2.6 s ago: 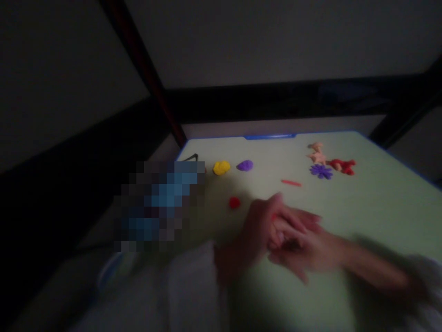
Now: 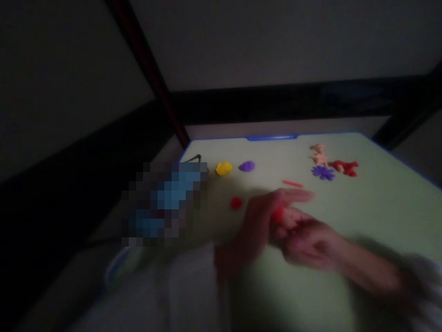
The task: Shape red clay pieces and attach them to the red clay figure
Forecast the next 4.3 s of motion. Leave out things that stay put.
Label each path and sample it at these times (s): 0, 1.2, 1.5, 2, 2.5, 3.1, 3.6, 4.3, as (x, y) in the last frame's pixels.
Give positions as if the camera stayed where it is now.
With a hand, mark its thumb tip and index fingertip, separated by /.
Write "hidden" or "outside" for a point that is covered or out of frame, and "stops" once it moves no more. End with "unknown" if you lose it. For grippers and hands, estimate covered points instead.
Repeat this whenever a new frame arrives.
red clay piece: (278, 215) (272, 211) (269, 211) (265, 211) (262, 211) (268, 204) (271, 205) (268, 208)
left hand: (280, 195)/(308, 205) (271, 185)/(304, 200) (278, 191)/(293, 189) (270, 186)/(281, 179) (268, 179)/(280, 178) (271, 181)/(283, 177) (278, 191)/(288, 181) (274, 188)/(290, 186)
right hand: (291, 251)/(291, 232) (290, 246)/(291, 232) (276, 252)/(276, 237) (275, 258)/(273, 236) (269, 250)/(275, 235) (276, 247)/(281, 230) (274, 245)/(277, 233) (267, 250)/(274, 235)

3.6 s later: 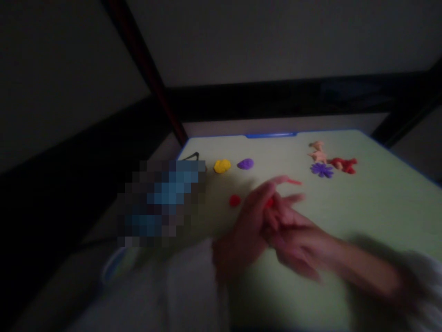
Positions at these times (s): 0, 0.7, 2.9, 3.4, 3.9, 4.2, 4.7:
red clay piece: (269, 203) (266, 205) (271, 202) (290, 197) (285, 195) (279, 192) (278, 194)
left hand: (277, 189)/(287, 179) (272, 186)/(289, 183) (268, 180)/(286, 187) (281, 187)/(300, 187) (291, 203)/(297, 187) (284, 198)/(287, 184) (285, 200)/(289, 186)
right hand: (272, 243)/(276, 230) (266, 247)/(273, 233) (269, 203)/(272, 207) (289, 199)/(294, 210) (290, 194)/(291, 201) (286, 193)/(284, 198) (282, 193)/(289, 207)

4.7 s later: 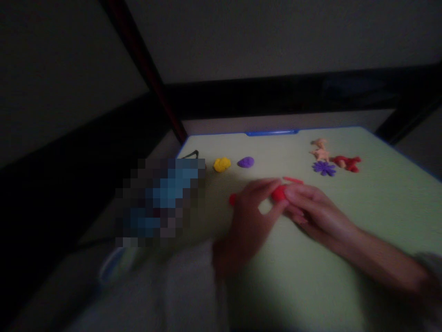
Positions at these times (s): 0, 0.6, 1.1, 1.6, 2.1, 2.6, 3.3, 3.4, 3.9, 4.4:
red clay piece: (279, 193) (286, 193) (285, 193) (289, 192) (288, 193) stops
left hand: (286, 199)/(290, 185) (283, 193)/(276, 178) (284, 195)/(275, 178) (283, 196)/(276, 177) (286, 196)/(279, 181) (287, 196)/(279, 179) (286, 199)/(277, 178) stops
right hand: (284, 192)/(290, 207) (290, 190)/(291, 198) (289, 196)/(291, 202) (288, 205)/(287, 197) (288, 197)/(287, 203) (290, 194)/(292, 203) (289, 195)/(296, 205) (290, 192)/(293, 202) (291, 191)/(287, 190) (292, 193)/(290, 198)

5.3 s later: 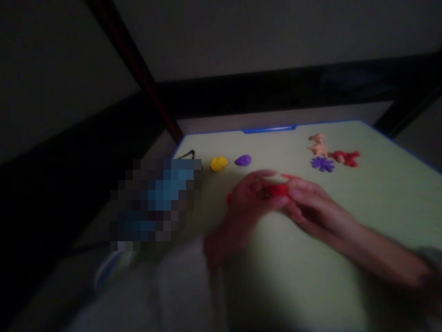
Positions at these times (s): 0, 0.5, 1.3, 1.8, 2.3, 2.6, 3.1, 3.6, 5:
red clay piece: (280, 191) (286, 193) (285, 195) (286, 195) (287, 198) (286, 198) (288, 203) (282, 200) (286, 201)
left hand: (285, 201)/(275, 175) (281, 193)/(276, 175) (284, 194)/(282, 175) (283, 195)/(281, 177) (293, 201)/(299, 210) (290, 201)/(293, 206) (283, 201)/(281, 203) (293, 207)/(290, 213) (287, 199)/(282, 210)
right hand: (286, 192)/(291, 201) (289, 192)/(290, 200) (291, 204)/(290, 203) (291, 194)/(292, 203) (294, 193)/(300, 206) (292, 197)/(295, 206) (289, 198)/(297, 211) (289, 198)/(295, 204) (288, 201)/(290, 206)

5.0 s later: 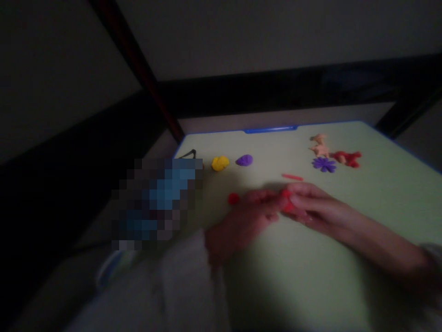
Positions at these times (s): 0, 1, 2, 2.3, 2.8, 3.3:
red clay piece: (288, 201) (284, 195) (282, 188) (283, 186) (280, 187) (285, 190)
left hand: (289, 198)/(284, 210) (290, 199)/(289, 203) (276, 190)/(278, 189) (281, 189)/(281, 179) (278, 190)/(280, 185) (289, 198)/(290, 194)
right hand: (290, 201)/(292, 205) (291, 195)/(293, 200) (280, 192)/(291, 193) (283, 192)/(287, 190) (284, 192)/(283, 189) (289, 192)/(293, 199)

